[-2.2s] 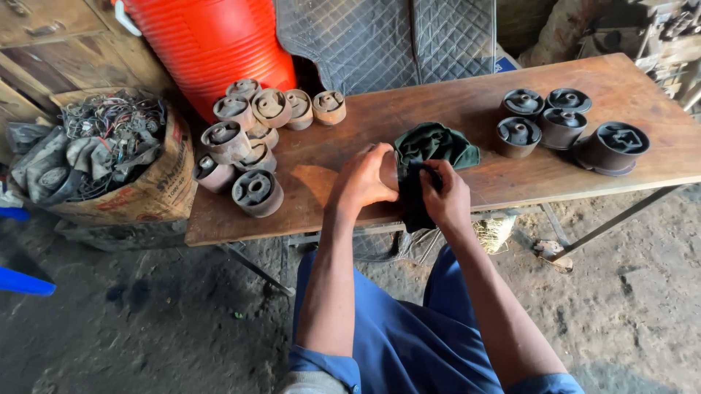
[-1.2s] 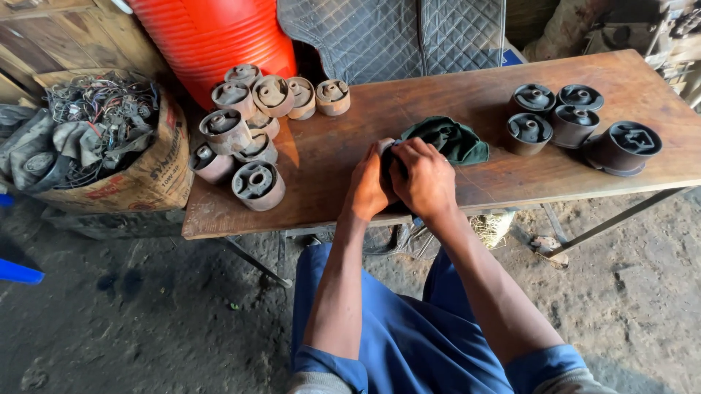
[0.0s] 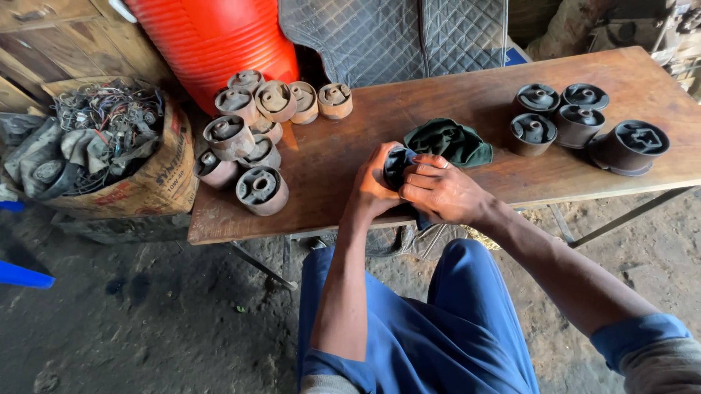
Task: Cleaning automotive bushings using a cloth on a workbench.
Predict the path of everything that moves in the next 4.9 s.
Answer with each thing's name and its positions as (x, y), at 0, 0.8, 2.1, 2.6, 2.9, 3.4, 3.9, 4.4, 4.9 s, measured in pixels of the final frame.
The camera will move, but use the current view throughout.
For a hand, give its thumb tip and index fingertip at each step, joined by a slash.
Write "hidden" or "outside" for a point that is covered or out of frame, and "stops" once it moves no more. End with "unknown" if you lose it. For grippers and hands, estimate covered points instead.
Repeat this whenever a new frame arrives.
dark blue cloth: (414, 192) (435, 181) (434, 195) (434, 186) (435, 190) (432, 175) (434, 197) (433, 192) (437, 201)
right hand: (408, 202)/(406, 197) (442, 146)/(453, 138) (426, 160)/(423, 153) (418, 151)/(407, 147) (426, 167)/(416, 157) (415, 156)/(408, 146) (427, 178)/(421, 169) (420, 159)/(413, 153) (425, 180)/(419, 169)

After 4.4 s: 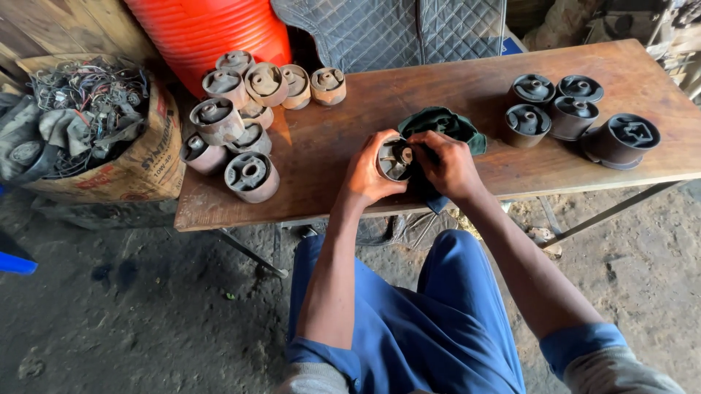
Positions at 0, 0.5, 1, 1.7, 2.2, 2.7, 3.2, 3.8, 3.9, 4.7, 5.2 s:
dark blue cloth: (426, 182) (430, 191) (423, 180) (425, 193) (424, 188) (422, 186) (424, 203) (420, 187) (420, 184) (403, 190) (391, 193)
left hand: (406, 182)/(399, 133) (405, 185)/(400, 135) (407, 183)/(399, 133) (412, 186)/(399, 136) (414, 185)/(398, 135) (409, 187)/(397, 136) (405, 180)/(395, 136) (409, 184)/(397, 137) (406, 185)/(393, 139) (398, 175)/(395, 134) (390, 171)/(390, 133)
right hand: (414, 148)/(407, 142) (418, 168)/(413, 158) (416, 149)/(406, 139) (409, 177)/(412, 165) (412, 174)/(409, 163) (409, 175)/(411, 166) (409, 176)/(407, 171) (417, 170)/(416, 165) (413, 167)/(414, 160) (392, 174)/(391, 167) (389, 173)/(384, 166)

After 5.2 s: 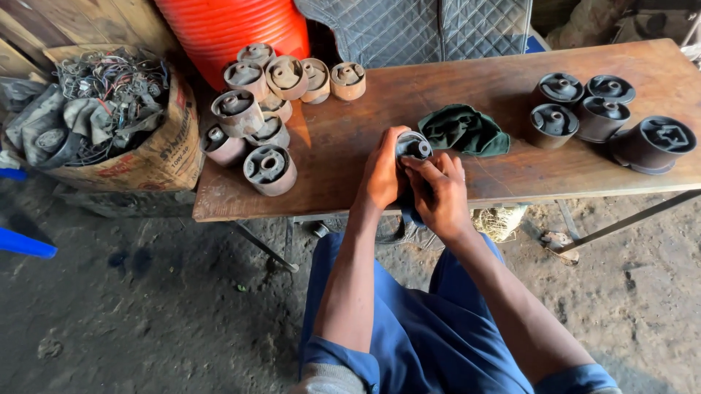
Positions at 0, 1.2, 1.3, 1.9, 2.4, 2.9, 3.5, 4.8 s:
dark blue cloth: (411, 192) (405, 186) (403, 187) (428, 203) (414, 199) (408, 188) (424, 199) (428, 194)
left hand: (409, 169)/(411, 130) (411, 159)/(411, 128) (404, 132)/(409, 127) (421, 183)/(414, 132) (412, 173)/(417, 129) (411, 159)/(412, 129) (408, 180)/(418, 133) (403, 170)/(415, 131)
right hand: (410, 171)/(404, 163) (403, 157)/(403, 151) (402, 150)/(403, 144) (438, 171)/(438, 163) (416, 168)/(415, 162) (415, 168)/(414, 155) (455, 163)/(458, 157) (416, 154)/(431, 137)

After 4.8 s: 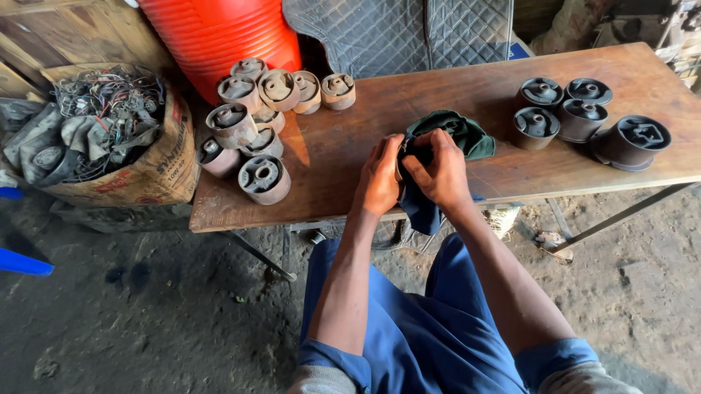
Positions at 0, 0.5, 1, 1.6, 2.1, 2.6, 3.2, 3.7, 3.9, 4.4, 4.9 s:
dark blue cloth: (418, 197) (416, 194) (429, 189) (431, 192) (432, 186) (431, 193) (433, 190) (432, 190) (422, 188) (426, 188) (424, 195)
left hand: (394, 175)/(403, 137) (396, 177)/(406, 138) (408, 182)/(408, 137) (412, 179)/(406, 140) (419, 180)/(405, 137) (419, 179)/(404, 140) (415, 178)/(406, 138) (407, 184)/(404, 139) (405, 183)/(400, 141) (409, 183)/(400, 144) (409, 178)/(403, 134)
right hand: (405, 159)/(419, 142) (411, 145)/(428, 139) (451, 137)/(441, 129) (417, 144)/(412, 136) (424, 136)/(434, 129) (416, 154)/(403, 142) (400, 156)/(396, 147) (405, 145)/(409, 139) (402, 144)/(401, 136) (400, 148)/(398, 142) (404, 141)/(410, 140)

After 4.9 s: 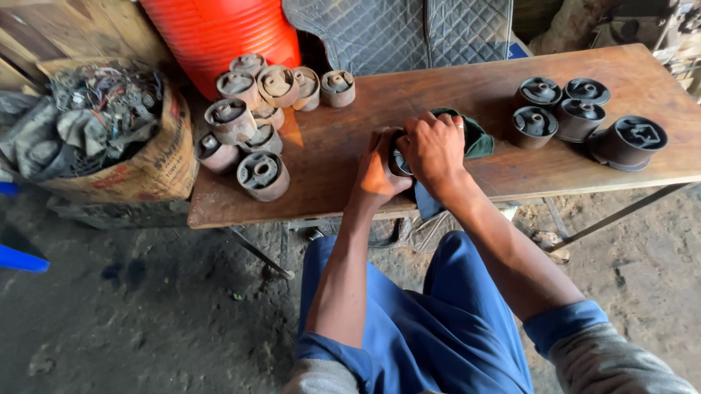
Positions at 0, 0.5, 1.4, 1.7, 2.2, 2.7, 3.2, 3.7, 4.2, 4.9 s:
round metal and rubber bushing: (400, 154) (397, 153) (396, 153) (396, 153) (401, 153) (404, 152) (397, 150) (389, 141) (402, 137) (406, 146)
dark blue cloth: (424, 193) (423, 184) (420, 185) (424, 183) (420, 180) (426, 190) (439, 187) (434, 187) (430, 186) (438, 181)
left hand: (409, 176)/(404, 131) (410, 178)/(396, 139) (412, 184)/(400, 138) (414, 180)/(398, 140) (413, 185)/(400, 135) (400, 174)/(401, 132) (414, 164)/(389, 127) (401, 123)/(387, 126) (408, 135)/(402, 111) (413, 171)/(405, 124)
right hand: (404, 138)/(411, 138) (398, 142)/(397, 136) (403, 146)/(398, 141) (402, 143)/(399, 143) (416, 137)/(414, 137) (429, 152)/(423, 152) (453, 155)/(454, 146) (430, 174)/(436, 152) (428, 172)/(432, 157) (447, 150)/(449, 143)

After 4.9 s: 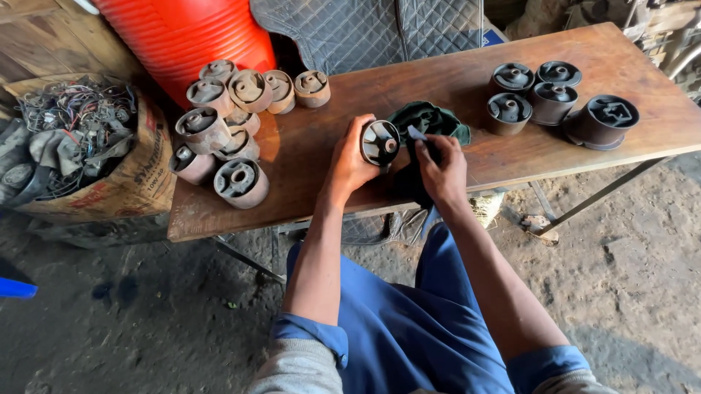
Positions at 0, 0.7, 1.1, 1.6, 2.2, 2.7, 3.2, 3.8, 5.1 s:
dark blue cloth: (414, 175) (381, 138) (373, 141) (391, 151) (413, 152) (408, 162) (402, 160) (390, 150) (401, 167)
right hand: (420, 144)/(422, 136) (369, 146)/(371, 126) (375, 133)/(385, 127) (390, 126)/(395, 119) (426, 129)/(416, 120) (393, 128)/(392, 120) (382, 127)/(386, 119) (384, 138)/(385, 122) (392, 136)/(380, 127)

